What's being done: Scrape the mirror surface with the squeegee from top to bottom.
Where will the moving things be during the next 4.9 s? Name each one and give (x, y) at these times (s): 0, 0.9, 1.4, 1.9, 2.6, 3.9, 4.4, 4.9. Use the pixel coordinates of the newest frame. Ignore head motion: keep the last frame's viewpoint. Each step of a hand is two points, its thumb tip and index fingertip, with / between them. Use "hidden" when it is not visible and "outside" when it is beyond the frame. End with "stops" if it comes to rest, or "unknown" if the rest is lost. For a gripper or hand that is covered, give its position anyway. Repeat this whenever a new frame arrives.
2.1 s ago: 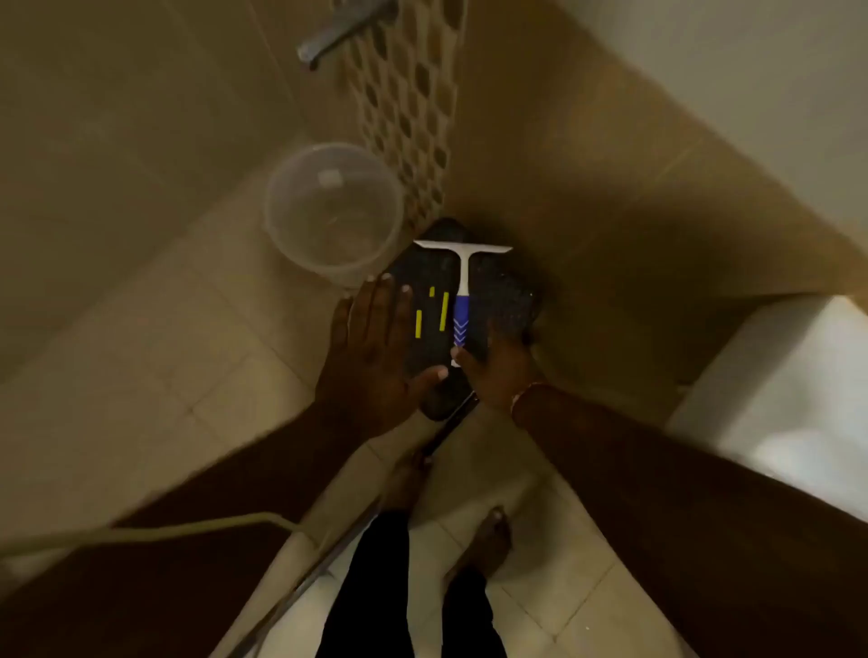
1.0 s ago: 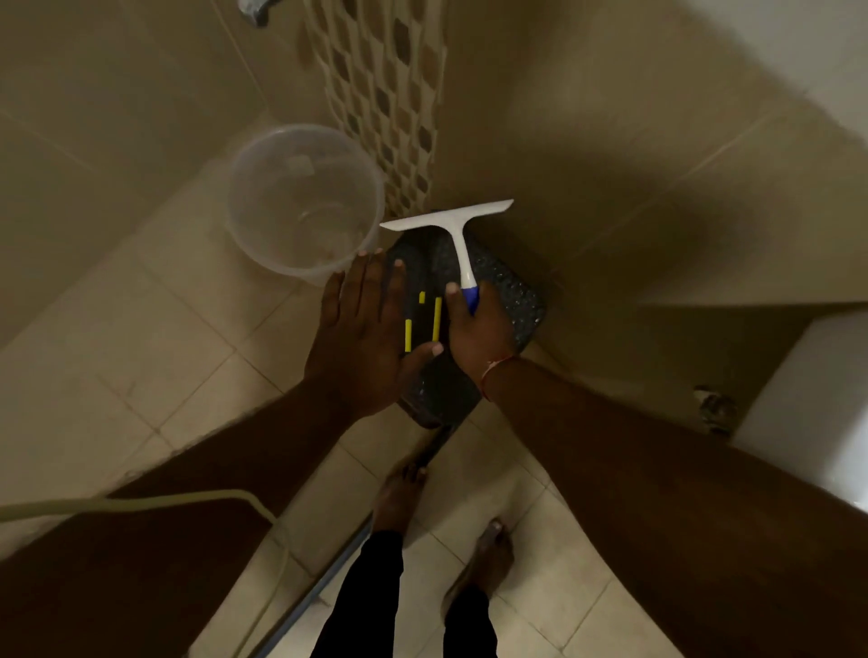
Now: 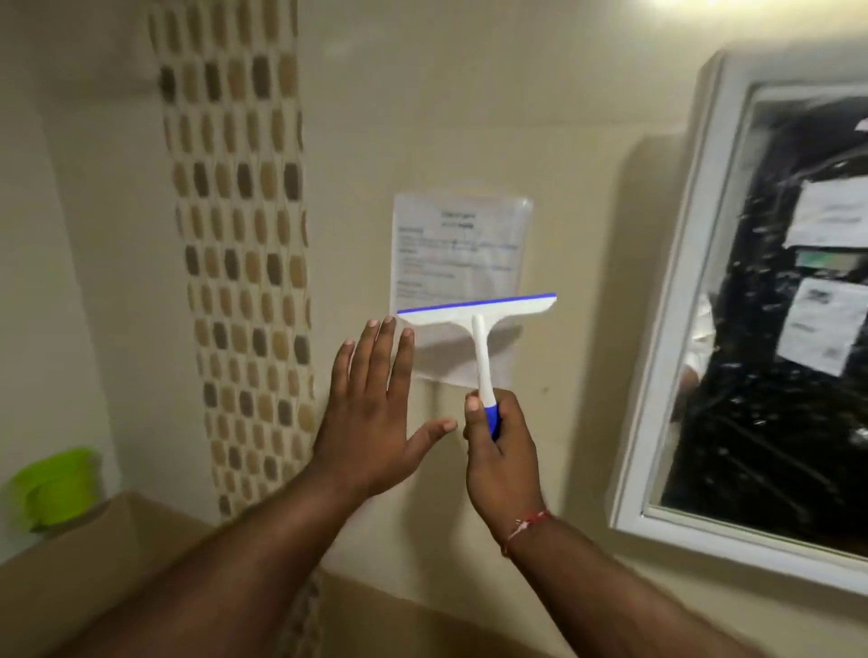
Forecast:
white squeegee with blue handle: (483, 360) outside outside outside outside (857, 360) (839, 398) (830, 454)
left hand: (450, 413)/(402, 330) (845, 260)/(776, 90) (803, 259)/(751, 113) (797, 258)/(728, 127) (806, 256)/(728, 128) (781, 241)/(720, 130) (799, 240)/(710, 133) (800, 241)/(710, 134)
right hand: (475, 399)/(472, 418) outside outside outside outside (854, 400)/(818, 380) (830, 436)/(800, 413) (804, 494)/(776, 488)

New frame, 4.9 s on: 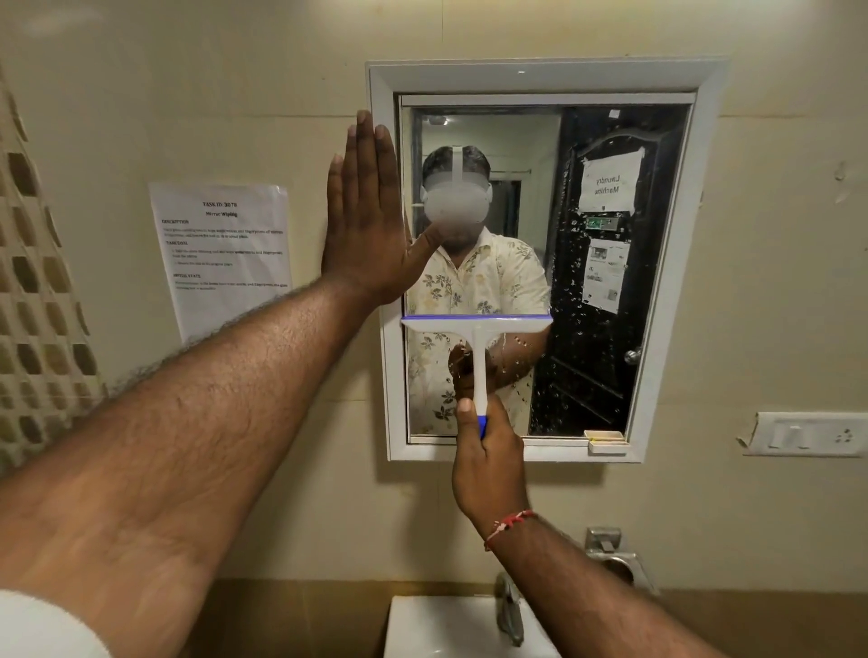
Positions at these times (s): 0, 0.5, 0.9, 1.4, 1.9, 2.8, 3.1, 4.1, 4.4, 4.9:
white squeegee with blue handle: (479, 369) (478, 414) (477, 436) (477, 462) (477, 470) (476, 489) (478, 487) (606, 169) (625, 136) (634, 141)
left hand: (448, 217)/(373, 134) (447, 216)/(371, 134) (447, 217)/(370, 134) (445, 216)/(369, 136) (452, 244)/(371, 164) (446, 286)/(373, 214) (446, 288)/(374, 215) (448, 209)/(380, 106) (451, 204)/(381, 98) (452, 203)/(381, 100)
right hand: (468, 401)/(459, 401) (464, 445)/(458, 459) (464, 469)/(460, 485) (465, 493)/(463, 511) (464, 501)/(461, 520) (462, 520)/(459, 541) (468, 517)/(465, 543) (591, 200)/(570, 217) (611, 159)/(592, 175) (624, 160)/(602, 176)

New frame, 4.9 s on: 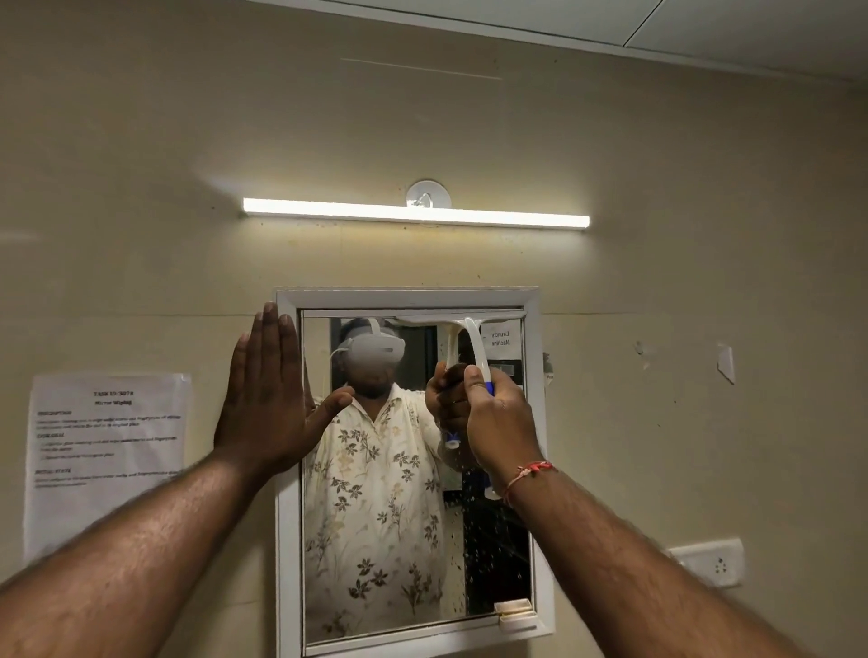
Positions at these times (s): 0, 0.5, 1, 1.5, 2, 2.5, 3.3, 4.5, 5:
white squeegee with blue handle: (479, 351) (475, 355) (474, 357) (474, 367) (476, 391) (478, 426) (479, 498) (484, 631) outside
left hand: (347, 394)/(284, 318) (347, 394)/(286, 318) (348, 394)/(285, 320) (344, 400)/(283, 327) (345, 427)/(282, 356) (347, 457)/(281, 387) (346, 525)/(280, 455) (342, 623)/(279, 553) (345, 652)/(280, 576)
right hand: (475, 364)/(461, 376) (471, 366)/(456, 380) (469, 368)/(457, 387) (469, 381)/(458, 397) (473, 406)/(458, 425) (473, 443)/(458, 461) (475, 521)/(459, 531) outside outside

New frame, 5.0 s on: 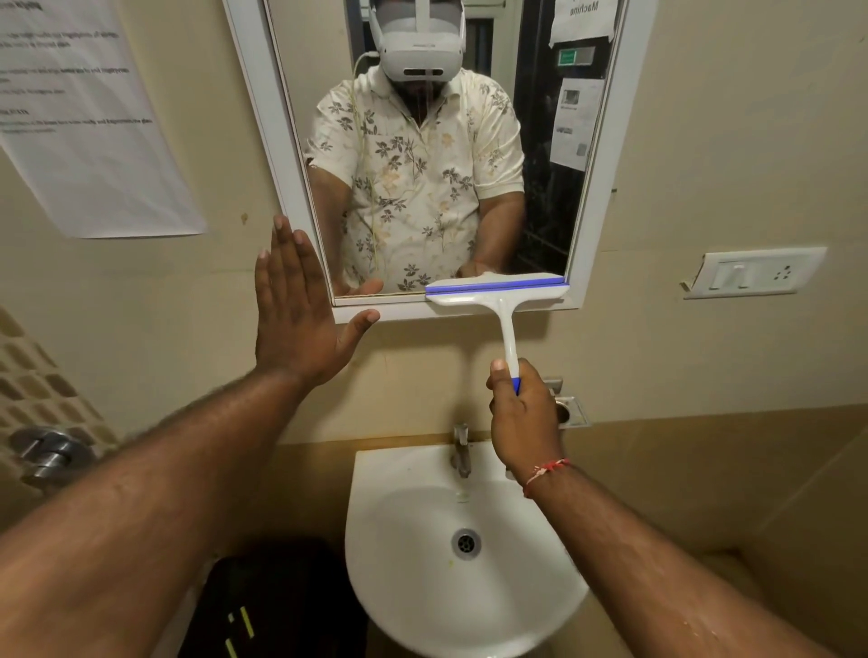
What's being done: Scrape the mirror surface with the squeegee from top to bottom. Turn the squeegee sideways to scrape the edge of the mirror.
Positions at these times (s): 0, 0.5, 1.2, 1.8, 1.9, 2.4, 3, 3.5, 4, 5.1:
white squeegee with blue handle: (509, 334) (511, 331) (487, 151) outside outside outside outside outside outside outside
left hand: (372, 305)/(294, 234) (369, 314)/(296, 242) (329, 186)/(231, 67) outside outside outside (320, 5)/outside (320, 4)/outside (321, 5)/outside (315, 11)/outside
right hand: (501, 361)/(494, 389) (503, 357)/(498, 387) (474, 187)/(458, 221) outside outside outside outside outside outside outside

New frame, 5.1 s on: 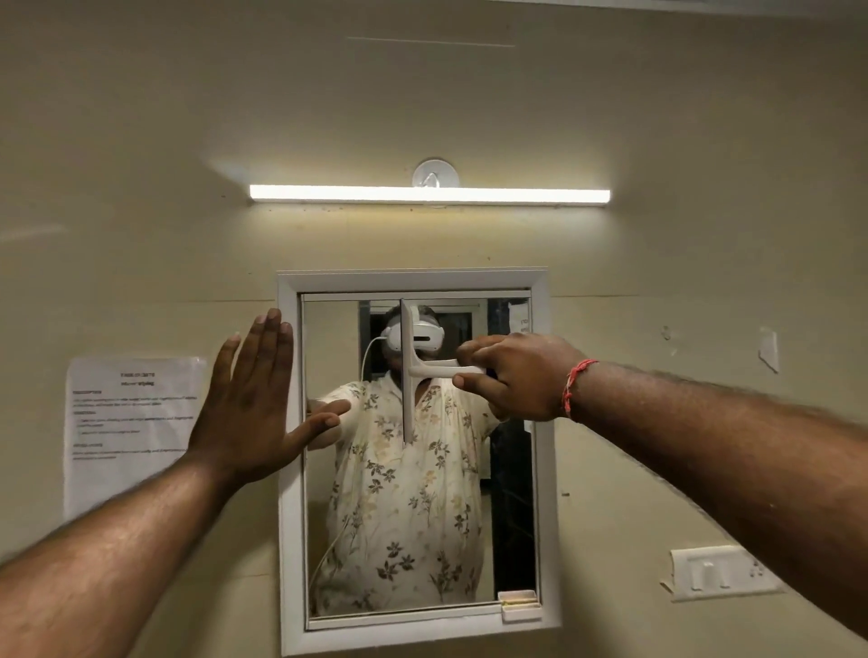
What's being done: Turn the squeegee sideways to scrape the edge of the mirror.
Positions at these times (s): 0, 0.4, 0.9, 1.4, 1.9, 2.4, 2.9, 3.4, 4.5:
white squeegee with blue handle: (441, 370) (512, 369) (546, 369) (557, 368) (574, 368) (460, 421) (355, 475) (340, 483) (429, 480)
left hand: (333, 411)/(285, 326) (333, 410)/(285, 328) (331, 415)/(286, 331) (344, 427)/(298, 341) (327, 437)/(280, 348) (331, 486)/(287, 383) (313, 586)/(284, 434) (308, 589)/(281, 432) (308, 597)/(284, 433)
right hand: (449, 375)/(463, 366) (530, 372)/(557, 385) (564, 370)/(595, 386) (573, 370)/(603, 384) (593, 368)/(635, 389) (481, 429)/(496, 427) (362, 482)/(398, 480) (342, 489)/(376, 479) (440, 488)/(460, 478)

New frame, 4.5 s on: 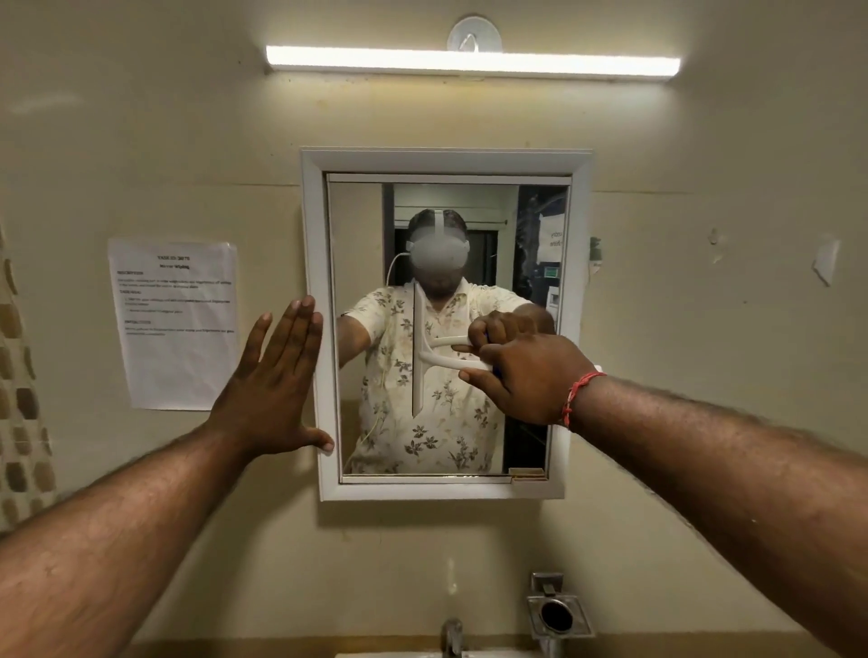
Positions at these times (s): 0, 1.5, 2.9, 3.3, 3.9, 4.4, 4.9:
white squeegee with blue handle: (452, 362) (584, 363) (368, 445) (366, 438) (367, 437) (410, 437) (495, 439)
left hand: (341, 454)/(314, 313) (333, 473)/(315, 317) (331, 496)/(311, 367) (333, 492)/(312, 369) (332, 491)/(311, 370) (331, 483)/(309, 369) (328, 491)/(308, 370)
right hand: (463, 368)/(482, 364) (601, 368)/(643, 384) (374, 453)/(413, 459) (376, 446)/(417, 449) (375, 446)/(412, 453) (426, 444)/(459, 451) (514, 449)/(543, 451)

